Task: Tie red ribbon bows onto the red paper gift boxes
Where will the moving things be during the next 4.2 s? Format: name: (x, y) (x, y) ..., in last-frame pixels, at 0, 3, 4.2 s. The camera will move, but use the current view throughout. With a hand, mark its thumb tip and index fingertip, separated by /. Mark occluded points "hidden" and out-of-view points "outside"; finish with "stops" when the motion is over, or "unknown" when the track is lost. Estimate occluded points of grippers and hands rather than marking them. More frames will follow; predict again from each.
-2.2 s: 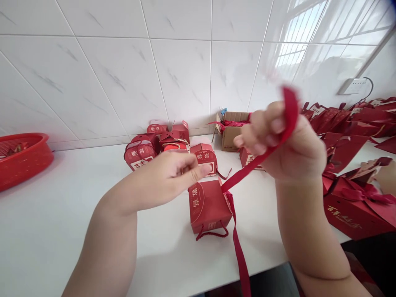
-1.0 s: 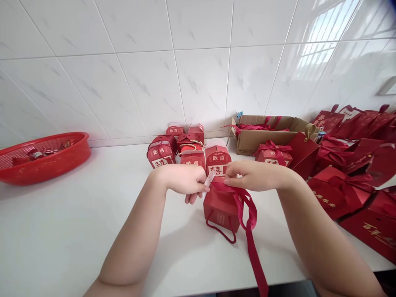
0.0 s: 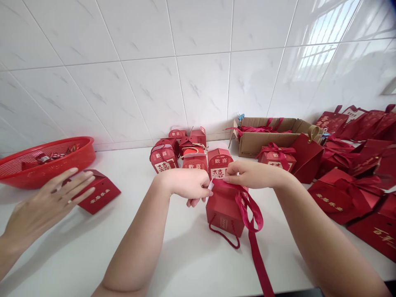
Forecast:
red paper gift box with cord handle: (225, 210) (140, 217) (185, 216)
red satin ribbon: (244, 199) (177, 195) (196, 189)
left hand: (210, 196)/(201, 201) (137, 142)/(132, 131) (178, 114)/(178, 103)

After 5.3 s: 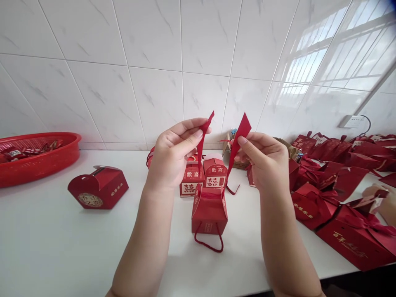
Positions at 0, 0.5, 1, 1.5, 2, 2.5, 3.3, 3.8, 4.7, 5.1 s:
red paper gift box with cord handle: (209, 214) (210, 212) (212, 213) (212, 216) (215, 214) (216, 209) (216, 208) (216, 212) stops
red satin ribbon: (211, 194) (212, 193) (213, 194) (215, 192) (216, 195) (216, 192) (216, 192) (216, 193) (230, 189) (227, 191)
left hand: (207, 132)/(205, 122) (197, 122)/(198, 120) (192, 118)/(188, 121) (198, 121)/(196, 124) (200, 123)/(197, 123) (192, 117)/(187, 119) (190, 118)/(187, 118) (197, 120)/(193, 120) (236, 151)/(222, 146) (224, 152)/(222, 161)
right hand: (241, 138)/(239, 138) (244, 136)/(241, 137) (250, 134)/(247, 137) (253, 133)/(249, 137) (259, 131)/(255, 135) (262, 130)/(258, 133) (264, 130)/(257, 132) (260, 130)/(253, 134) (234, 143)/(226, 153) (235, 150)/(229, 159)

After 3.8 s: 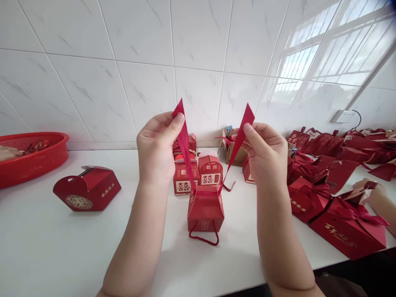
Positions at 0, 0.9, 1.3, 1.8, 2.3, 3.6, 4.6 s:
red paper gift box with cord handle: (206, 210) (205, 210) (205, 210) (205, 210) (205, 210) (205, 233) (206, 214)
red satin ribbon: (206, 191) (220, 186) (219, 188) (208, 162) (210, 162) (208, 190) (207, 190)
left hand: (184, 114)/(179, 115) (226, 147)/(213, 142) (215, 148)/(213, 158) (210, 146)/(209, 156) (212, 158)/(214, 153) (148, 174)/(150, 171) (140, 200)/(142, 195)
right hand: (250, 125)/(244, 128) (224, 138)/(217, 150) (225, 146)/(220, 155) (219, 154)/(211, 159) (219, 152)/(210, 156) (268, 182)/(263, 187) (268, 211)/(265, 217)

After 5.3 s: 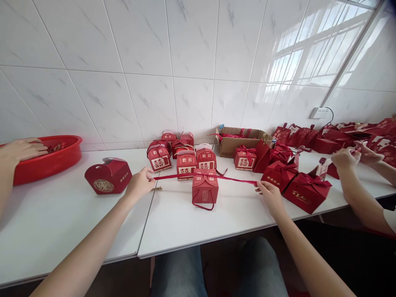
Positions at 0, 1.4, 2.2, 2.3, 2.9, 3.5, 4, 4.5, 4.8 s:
red satin ribbon: (205, 174) (206, 174) (205, 177) (205, 175) (205, 174) (206, 178) (213, 173) (216, 172) (212, 175)
left hand: (153, 180)/(154, 174) (205, 189)/(202, 175) (207, 191)/(203, 177) (206, 187)/(202, 172) (202, 173)/(190, 178) (199, 176)/(190, 179) (197, 177)/(187, 182) (207, 169)/(207, 169) (208, 169)/(208, 171)
right hand: (256, 181)/(255, 184) (204, 185)/(206, 176) (203, 191)/(205, 178) (206, 180)/(209, 171) (211, 176)/(217, 186) (216, 179)/(222, 184) (228, 175)/(226, 176) (216, 175)/(218, 174) (209, 179)/(209, 181)

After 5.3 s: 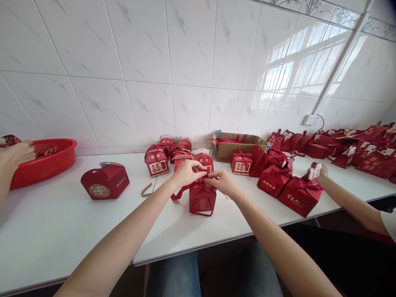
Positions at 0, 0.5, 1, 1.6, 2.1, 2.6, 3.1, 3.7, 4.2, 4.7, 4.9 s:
left hand: (207, 173)/(205, 173) (204, 172)/(199, 172) (196, 180)/(185, 187) (200, 170)/(212, 168) (208, 158)/(214, 153) (201, 177)/(199, 180) (202, 182)/(201, 177) (201, 181)/(201, 178) (200, 178)/(200, 174) (201, 177)/(201, 174) (203, 181)/(202, 180)

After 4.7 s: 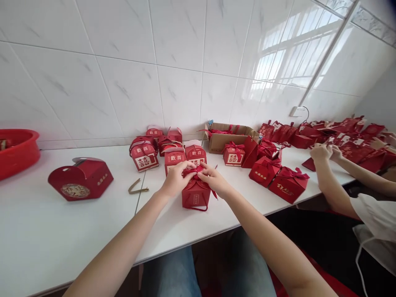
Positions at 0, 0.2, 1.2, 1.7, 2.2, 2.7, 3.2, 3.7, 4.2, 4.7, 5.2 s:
red satin ribbon: (198, 172) (198, 173) (195, 181) (197, 182) (195, 183) (196, 179) (196, 182) (198, 181) stops
left hand: (194, 172)/(193, 169) (196, 177)/(194, 175) (192, 177)/(193, 179) (192, 176)/(193, 176) (192, 177)/(195, 174) (193, 177)/(194, 168) (194, 176)/(193, 167) (189, 177)/(191, 169) (189, 177)/(191, 168) (191, 176)/(196, 170) (195, 172)/(192, 172)
right hand: (195, 172)/(196, 181) (197, 171)/(196, 181) (206, 176)/(202, 170) (194, 172)/(197, 175) (195, 175)/(201, 175) (198, 169)/(198, 170) (194, 175)/(199, 173) (196, 175)/(199, 173) (207, 177)/(193, 179) (208, 174)/(195, 173) (209, 174)/(196, 173)

